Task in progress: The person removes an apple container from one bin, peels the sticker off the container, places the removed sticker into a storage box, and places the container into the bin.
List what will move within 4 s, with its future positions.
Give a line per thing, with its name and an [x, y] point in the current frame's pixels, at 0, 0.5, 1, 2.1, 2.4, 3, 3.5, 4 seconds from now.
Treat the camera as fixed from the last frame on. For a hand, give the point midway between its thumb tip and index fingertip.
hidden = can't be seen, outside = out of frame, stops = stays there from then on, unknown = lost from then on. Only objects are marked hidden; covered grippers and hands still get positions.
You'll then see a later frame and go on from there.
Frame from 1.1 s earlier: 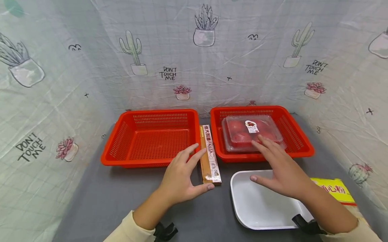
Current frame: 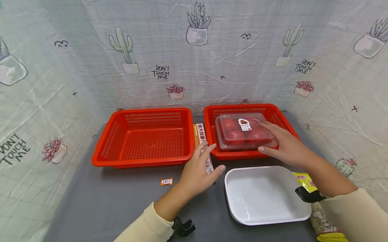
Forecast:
left hand: [219, 155] [219, 152] [219, 152] [218, 150] [218, 150] stops
right hand: [259, 137] [262, 129] [262, 122] [264, 119] [262, 120] [259, 121] [257, 120] [254, 120]

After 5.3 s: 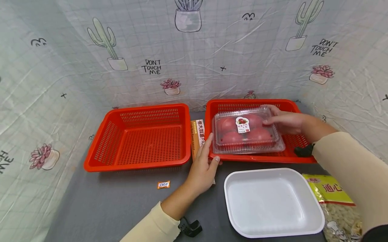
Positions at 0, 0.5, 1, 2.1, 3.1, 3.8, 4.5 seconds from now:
clear plastic container of red apples: [246, 130] [250, 129] [254, 121] [262, 131] [253, 160] [214, 195] [163, 219]
white fruit label sticker: [243, 125] [246, 123] [251, 114] [261, 120] [252, 151] [210, 186] [161, 211]
left hand: [216, 146] [216, 146] [216, 146] [214, 151] [190, 171] [141, 185] [97, 197]
right hand: [261, 114] [266, 113] [273, 105] [291, 113] [282, 138] [238, 167] [187, 189]

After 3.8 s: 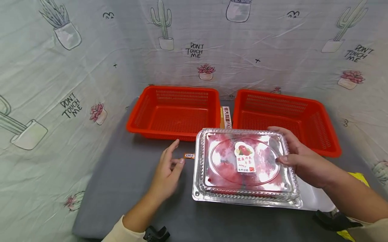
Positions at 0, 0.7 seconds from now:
clear plastic container of red apples: [246, 166] [197, 181]
white fruit label sticker: [244, 157] [197, 173]
left hand: [180, 150] [141, 155]
right hand: [272, 144] [223, 158]

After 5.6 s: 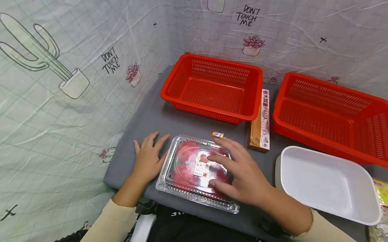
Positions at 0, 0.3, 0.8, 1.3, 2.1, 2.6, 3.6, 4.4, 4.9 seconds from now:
white fruit label sticker: [202, 165] [202, 165] [202, 165] [202, 165] [202, 165] [202, 165] [202, 162] [203, 158] [211, 146]
right hand: [208, 172] [206, 173] [206, 173] [204, 173] [204, 175] [204, 174] [205, 172] [206, 164] [216, 158]

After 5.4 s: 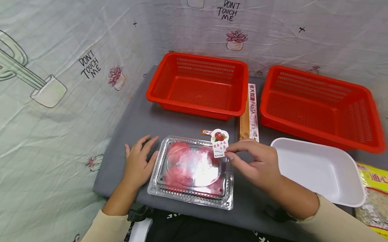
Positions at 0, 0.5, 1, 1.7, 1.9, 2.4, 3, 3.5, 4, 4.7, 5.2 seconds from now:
white fruit label sticker: [219, 143] [255, 131] [299, 119] [317, 130] [316, 136] [304, 159] [303, 165] [308, 167] [308, 170] [319, 170] [319, 170]
right hand: [227, 154] [264, 138] [301, 120] [322, 133] [321, 139] [312, 161] [311, 167] [315, 170] [316, 175] [302, 144] [300, 144]

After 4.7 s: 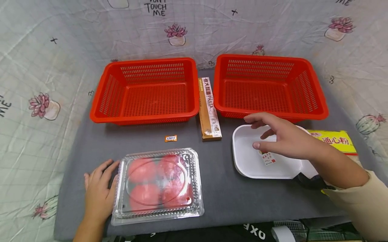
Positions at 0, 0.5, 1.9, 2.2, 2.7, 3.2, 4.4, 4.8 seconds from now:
clear plastic container of red apples: [158, 185] [158, 185] [158, 185] [158, 185] [158, 184] [157, 185] [164, 183] [165, 178]
left hand: [117, 168] [114, 169] [109, 178] [110, 181] [111, 183] [105, 181] [97, 175] [94, 175]
right hand: [248, 133] [244, 134] [199, 173] [193, 174] [189, 178] [182, 183] [190, 173] [193, 168]

